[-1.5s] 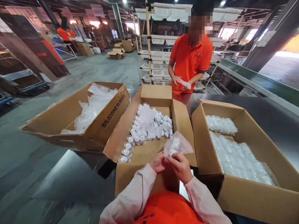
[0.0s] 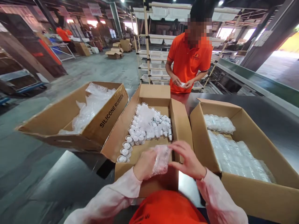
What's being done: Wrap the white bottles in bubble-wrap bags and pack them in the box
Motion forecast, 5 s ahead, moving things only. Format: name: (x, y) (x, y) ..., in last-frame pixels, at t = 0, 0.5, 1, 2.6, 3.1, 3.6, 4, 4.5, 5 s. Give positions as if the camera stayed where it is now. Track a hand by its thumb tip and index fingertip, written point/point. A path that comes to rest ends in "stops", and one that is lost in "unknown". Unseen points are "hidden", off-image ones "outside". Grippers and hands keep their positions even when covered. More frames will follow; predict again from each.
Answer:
white bottle: (162, 159) (169, 166) (178, 170) hidden hidden hidden hidden hidden hidden
bubble-wrap bag: (160, 160) (170, 154) (180, 169) (238, 145) hidden hidden hidden hidden hidden
bubble-wrap bag: (145, 116) (145, 116) (145, 116) (145, 116) (150, 121) (165, 154) (166, 144) (167, 147) (161, 150)
left hand: (166, 168)/(163, 152) (159, 155)/(159, 135) (170, 167)/(173, 165) (133, 139)/(134, 138) (147, 122)/(148, 120) (156, 138)/(157, 141) (167, 151)/(167, 150) (166, 152)/(165, 152) (163, 149)/(161, 152)
right hand: (167, 165)/(166, 148) (175, 157)/(177, 162) (181, 162)/(178, 156) unknown

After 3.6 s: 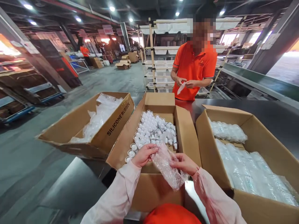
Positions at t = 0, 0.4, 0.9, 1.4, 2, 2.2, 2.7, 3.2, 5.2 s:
bubble-wrap bag: (168, 167) (169, 155) (170, 157) (165, 161) (167, 162) (170, 168) (176, 163) (172, 166) (100, 150)
left hand: (160, 148)/(160, 150) (171, 162)/(171, 160) (170, 162)/(170, 162) (167, 159)/(165, 162) (172, 172)/(168, 160) (169, 170)/(169, 162) (171, 167)/(171, 166) (160, 160)/(158, 161) (92, 165)/(100, 159)
right hand: (170, 163)/(169, 161) (178, 159)/(180, 157) (178, 164)/(178, 165) (167, 174)/(170, 168) (167, 174)/(170, 173) (168, 176)/(174, 174) (175, 165)/(181, 171) (185, 160)/(186, 156) unknown

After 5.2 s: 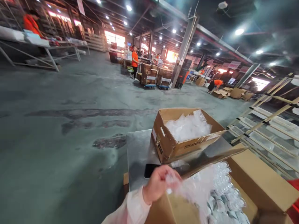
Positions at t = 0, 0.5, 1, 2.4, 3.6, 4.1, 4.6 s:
bubble-wrap bag: (194, 187) (193, 180) (193, 174) hidden hidden hidden hidden
white bottle: (174, 216) (174, 216) (174, 216) (174, 216) (174, 216) outside outside

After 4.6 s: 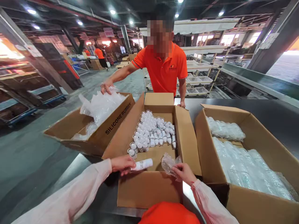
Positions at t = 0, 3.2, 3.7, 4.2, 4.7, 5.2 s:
bubble-wrap bag: (171, 164) (176, 169) (229, 156) hidden hidden hidden
white bottle: (142, 165) (180, 174) (235, 159) hidden hidden hidden
bubble-wrap bag: hidden (156, 154) (156, 154) (156, 154) (156, 154) (164, 162)
left hand: (137, 168)/(135, 172) (174, 174)/(177, 168) (182, 167)/(180, 154) (150, 150)/(149, 148) (165, 156)/(162, 156) (161, 159)/(163, 159)
right hand: (171, 167)/(174, 173) (180, 183)/(178, 170) (217, 165)/(217, 153) unknown

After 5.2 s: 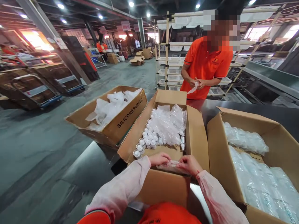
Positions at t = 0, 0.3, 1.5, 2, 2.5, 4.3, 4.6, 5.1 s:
bubble-wrap bag: (172, 165) (173, 153) hidden hidden (200, 165) (189, 169) (185, 173) (184, 181)
white bottle: (137, 154) (137, 154) (137, 154) (137, 154) (182, 169) (186, 183) (180, 175) (179, 179)
left hand: (169, 162)/(172, 163) (163, 142)/(168, 144) unknown
right hand: (176, 163)/(178, 164) (188, 158)/(178, 159) unknown

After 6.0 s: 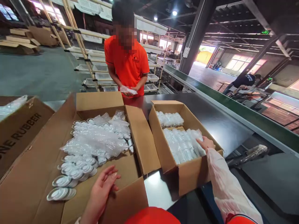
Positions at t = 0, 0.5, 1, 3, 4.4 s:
bubble-wrap bag: hidden hidden hidden (131, 165) (120, 191)
white bottle: (61, 194) (61, 194) hidden (125, 178) (121, 191)
left hand: (117, 172)/(114, 166) (77, 169)/(75, 171) unknown

